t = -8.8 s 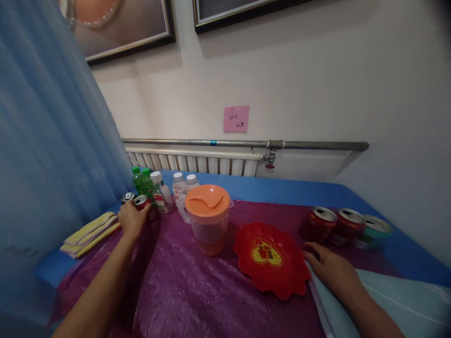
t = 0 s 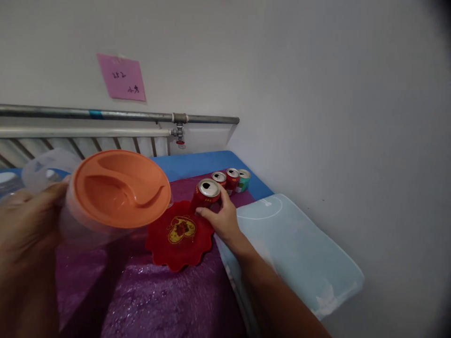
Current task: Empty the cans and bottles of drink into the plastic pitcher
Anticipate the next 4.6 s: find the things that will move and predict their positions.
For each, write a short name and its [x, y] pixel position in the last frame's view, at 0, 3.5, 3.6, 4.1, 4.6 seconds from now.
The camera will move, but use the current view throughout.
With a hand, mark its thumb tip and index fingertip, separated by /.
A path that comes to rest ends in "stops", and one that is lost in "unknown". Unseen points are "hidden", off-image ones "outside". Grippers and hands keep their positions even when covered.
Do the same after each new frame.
right hand: [197, 208]/[209, 182] [189, 215]/[189, 210] [188, 214]/[189, 209] [190, 211]/[192, 209] [181, 222]/[182, 205]

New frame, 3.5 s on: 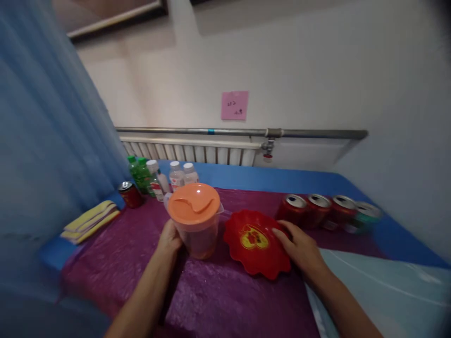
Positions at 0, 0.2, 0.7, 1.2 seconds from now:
red can with dark top: [130, 194] [130, 194] [127, 192] [112, 216]
right hand: [273, 226]/[271, 223] [272, 226]/[271, 223] [274, 224]/[274, 223] [274, 226]/[273, 213]

